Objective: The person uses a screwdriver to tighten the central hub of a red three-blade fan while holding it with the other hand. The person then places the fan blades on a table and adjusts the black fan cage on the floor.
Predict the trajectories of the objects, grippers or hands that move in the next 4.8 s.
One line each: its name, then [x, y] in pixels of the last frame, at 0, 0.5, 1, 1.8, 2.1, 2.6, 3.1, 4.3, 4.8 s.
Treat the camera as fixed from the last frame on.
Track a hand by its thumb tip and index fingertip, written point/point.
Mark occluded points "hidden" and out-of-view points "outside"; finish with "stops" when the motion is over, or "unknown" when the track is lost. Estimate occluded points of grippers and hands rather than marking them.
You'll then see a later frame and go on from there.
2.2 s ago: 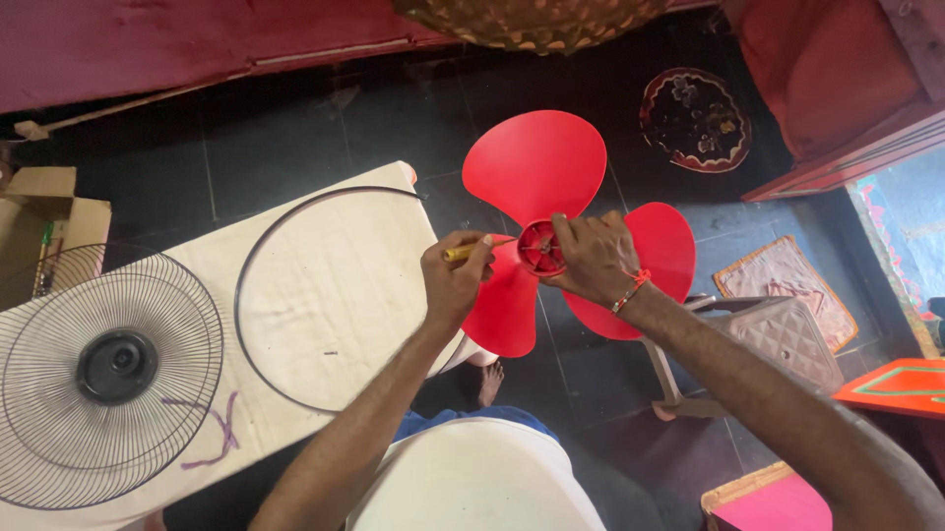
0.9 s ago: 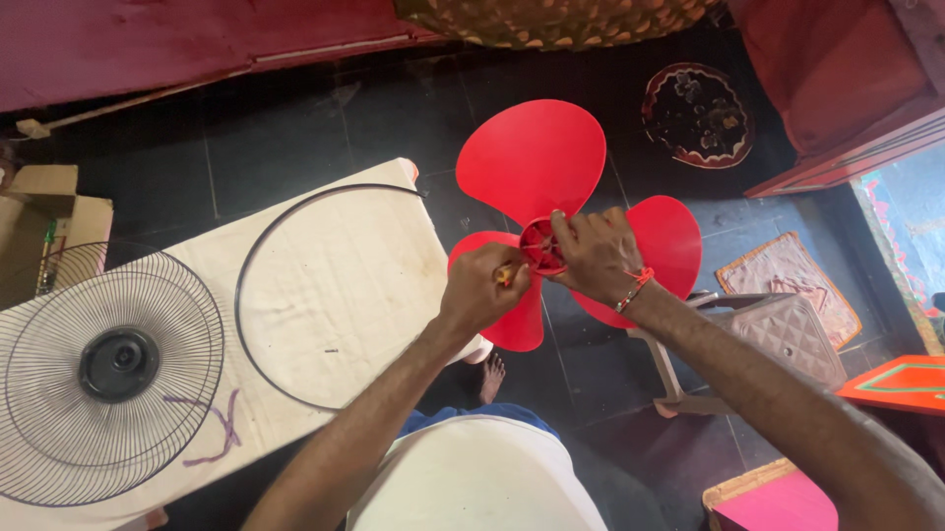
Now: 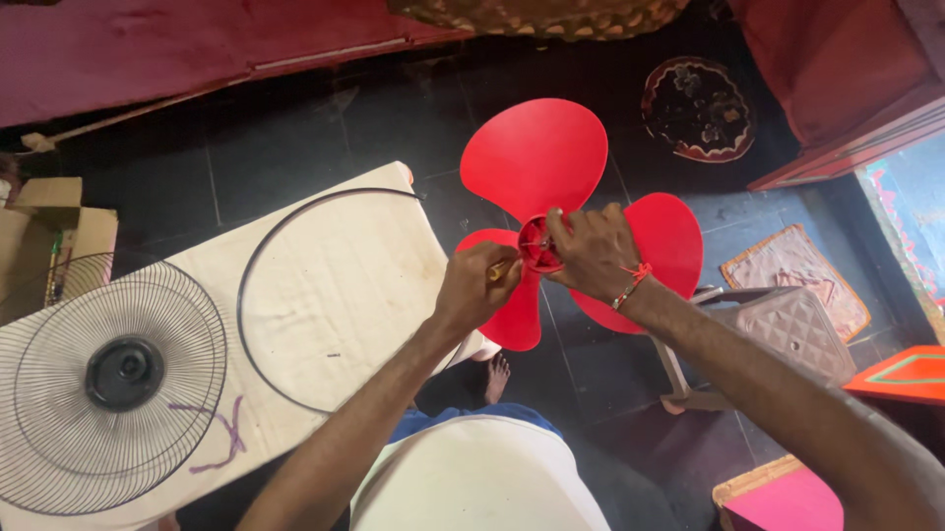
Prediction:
yellow-handled screwdriver: [502, 270] [514, 284] [476, 252] [511, 271] [525, 267] [522, 258] [484, 250] [510, 278] [529, 263]
left hand: [521, 264]/[516, 256] [523, 278]/[525, 261] [487, 245]/[487, 229] [521, 273]/[522, 253] [528, 269]/[525, 258] [525, 264]/[529, 253] [490, 251]/[496, 242] [531, 272]/[523, 258] [549, 259]/[545, 259]
right hand: [548, 279]/[558, 213] [541, 278]/[562, 216] [538, 271]/[566, 208] [544, 269]/[570, 202] [544, 271]/[568, 213] [545, 269]/[569, 215] [542, 276]/[562, 213] [534, 270]/[563, 206] [549, 256]/[564, 210]

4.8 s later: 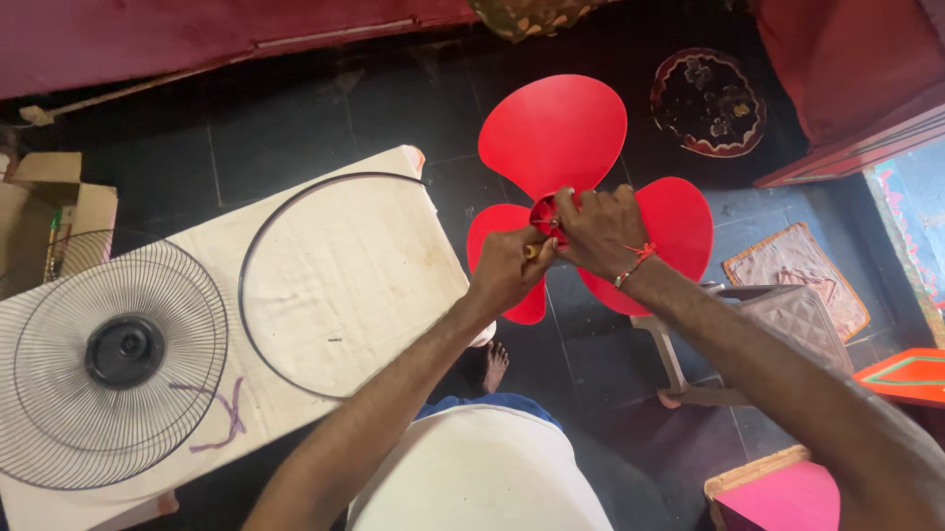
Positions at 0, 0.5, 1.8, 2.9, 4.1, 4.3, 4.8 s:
yellow-handled screwdriver: [533, 249] [491, 249] [516, 257] [519, 241] [502, 257] [492, 250] [489, 235]
left hand: [554, 245]/[549, 245] [504, 246]/[510, 239] [536, 251]/[526, 250] [541, 235]/[533, 244] [517, 241]/[526, 247] [505, 236]/[512, 239] [500, 223]/[498, 214]
right hand: [554, 243]/[569, 196] [541, 250]/[570, 188] [542, 259]/[562, 195] [548, 253]/[560, 198] [537, 257]/[571, 200] [541, 262]/[572, 202] [544, 263]/[572, 206]

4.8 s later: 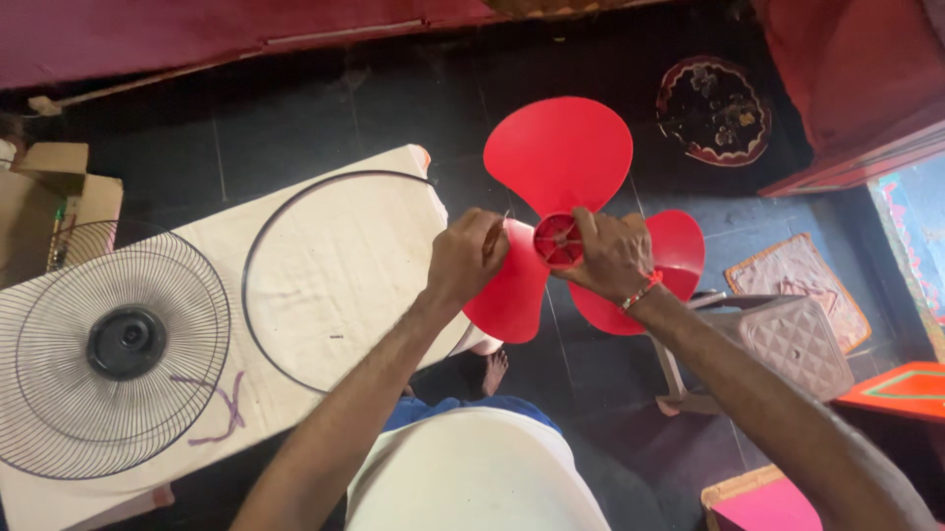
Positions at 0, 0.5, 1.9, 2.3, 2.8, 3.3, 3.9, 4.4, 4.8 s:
red three-blade fan propeller: [560, 239] [556, 237] [551, 261] [550, 260] [550, 258] [547, 266] [542, 266] [545, 266] [546, 257]
yellow-handled screwdriver: [492, 240] [494, 248] [517, 250] [521, 251] [533, 263] [528, 264] [527, 277] [522, 264] [533, 272]
left hand: [503, 229]/[502, 220] [506, 240]/[507, 232] [535, 253]/[535, 245] [537, 255]/[537, 244] [544, 254]/[540, 246] [535, 266]/[528, 263] [539, 282]/[526, 280] [534, 268]/[529, 262] [544, 289]/[535, 269]
right hand: [547, 270]/[575, 213] [542, 269]/[573, 217] [550, 298]/[555, 234] [552, 299]/[554, 237] [548, 298]/[555, 238] [553, 307]/[557, 248] [546, 306]/[562, 250] [551, 304]/[563, 247] [542, 293]/[556, 241]

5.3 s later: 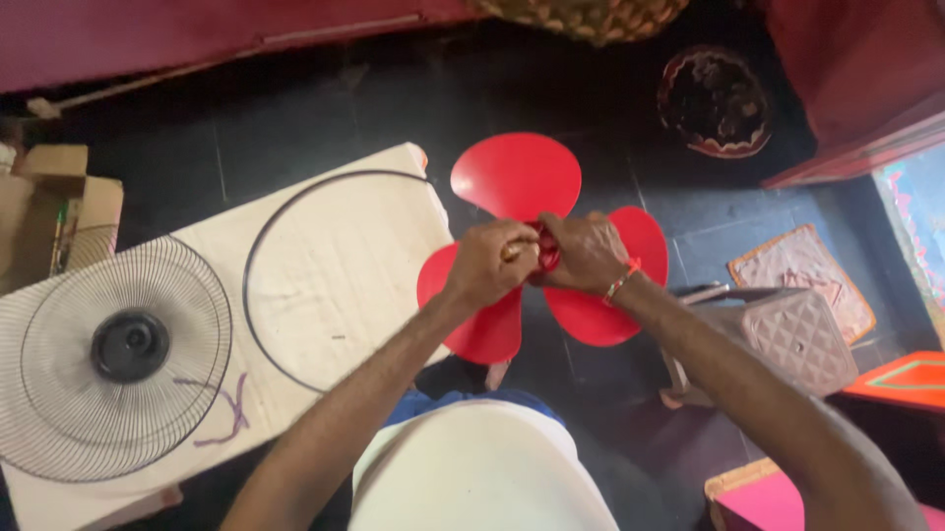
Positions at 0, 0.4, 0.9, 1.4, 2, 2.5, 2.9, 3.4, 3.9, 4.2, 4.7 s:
red three-blade fan propeller: [539, 248] [527, 253] [522, 248] [541, 233] [541, 212] [525, 209] [535, 201] [534, 208] [533, 208] [523, 214] [544, 193]
yellow-handled screwdriver: [515, 251] [459, 246] [490, 251] [431, 254] [532, 197] [523, 175] [429, 196] [513, 196] [502, 197] [516, 224] [489, 212]
left hand: [529, 254]/[532, 238] [475, 235]/[476, 234] [481, 265]/[483, 257] [430, 272]/[430, 255] [519, 227]/[516, 214] [515, 214]/[509, 195] [433, 206]/[440, 207] [506, 216]/[499, 206] [499, 220]/[494, 213] [510, 235]/[503, 225] [490, 222]/[487, 205]
right hand: [527, 286]/[537, 235] [528, 291]/[535, 230] [525, 284]/[524, 223] [540, 265]/[545, 210] [577, 214]/[532, 219] [573, 222]/[525, 233] [524, 210]/[544, 198] [512, 233]/[549, 188] [511, 237]/[550, 190] [507, 234]/[542, 189] [570, 184]/[540, 186]

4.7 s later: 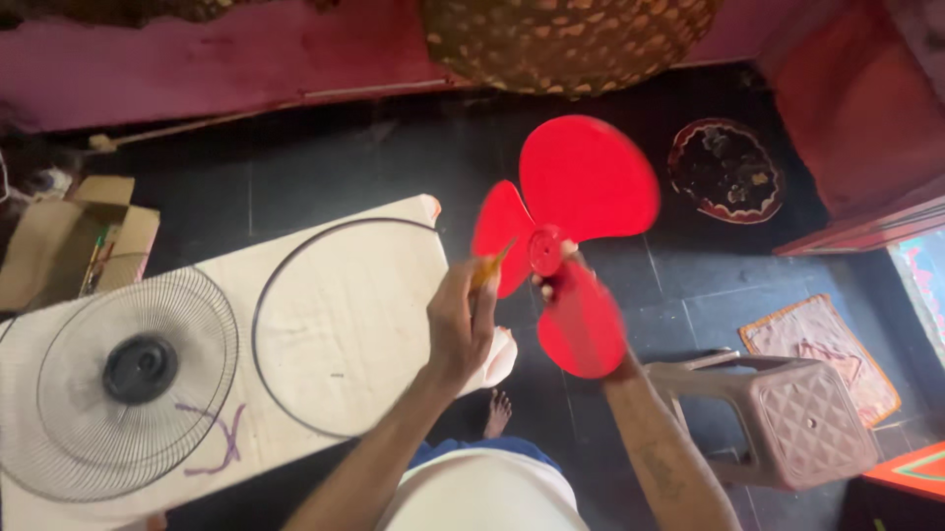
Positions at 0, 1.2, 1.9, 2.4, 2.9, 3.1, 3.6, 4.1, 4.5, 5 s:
red three-blade fan propeller: [546, 251] [537, 273] [527, 276] [524, 280] [481, 309] [453, 315] [388, 317] [391, 292] [387, 307] [392, 306]
yellow-handled screwdriver: [489, 267] [411, 294] [401, 311] [488, 306] [454, 338] [414, 368] [352, 412] [300, 436] [301, 416] [282, 358]
left hand: [488, 276]/[487, 260] [434, 293]/[432, 301] [437, 303]/[422, 317] [482, 320]/[476, 311] [444, 364]/[438, 346] [405, 390]/[401, 378] [352, 421]/[346, 405] [304, 438]/[296, 431] [303, 412]/[296, 404] [285, 367]/[275, 354]
right hand: [572, 245]/[544, 244] [522, 305]/[560, 248] [518, 305]/[556, 249] [509, 314]/[535, 261] [453, 352]/[477, 294] [427, 362]/[444, 311] [368, 363]/[374, 309] [384, 323]/[382, 278] [380, 332]/[369, 282] [339, 324]/[307, 291]

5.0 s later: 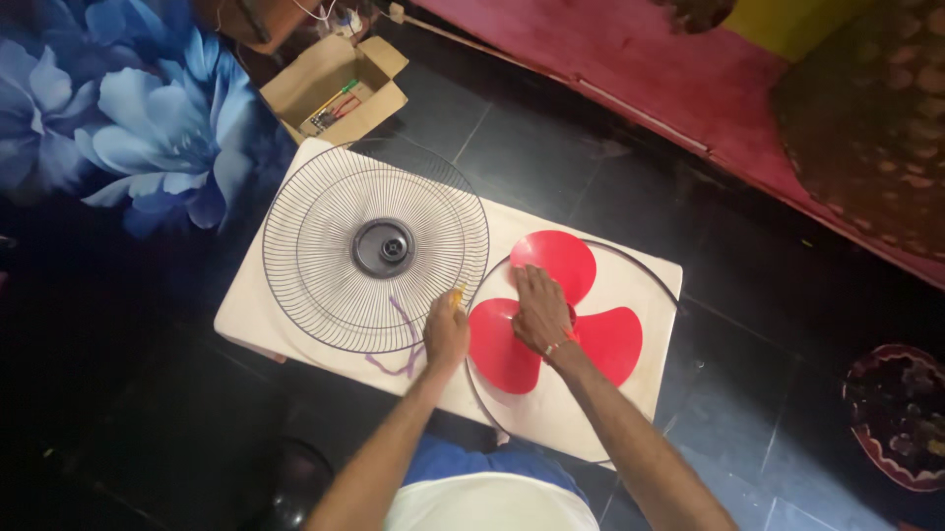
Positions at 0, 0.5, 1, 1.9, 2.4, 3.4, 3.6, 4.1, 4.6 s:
red three-blade fan propeller: [555, 320] [545, 337] stops
yellow-handled screwdriver: [456, 298] [420, 276] outside stops
left hand: [458, 310]/[456, 293] [440, 296]/[430, 279] [424, 332]/[395, 299] outside outside outside outside outside outside
right hand: [525, 314]/[522, 270] [482, 312]/[467, 281] [435, 328]/[421, 284] outside outside outside outside outside outside

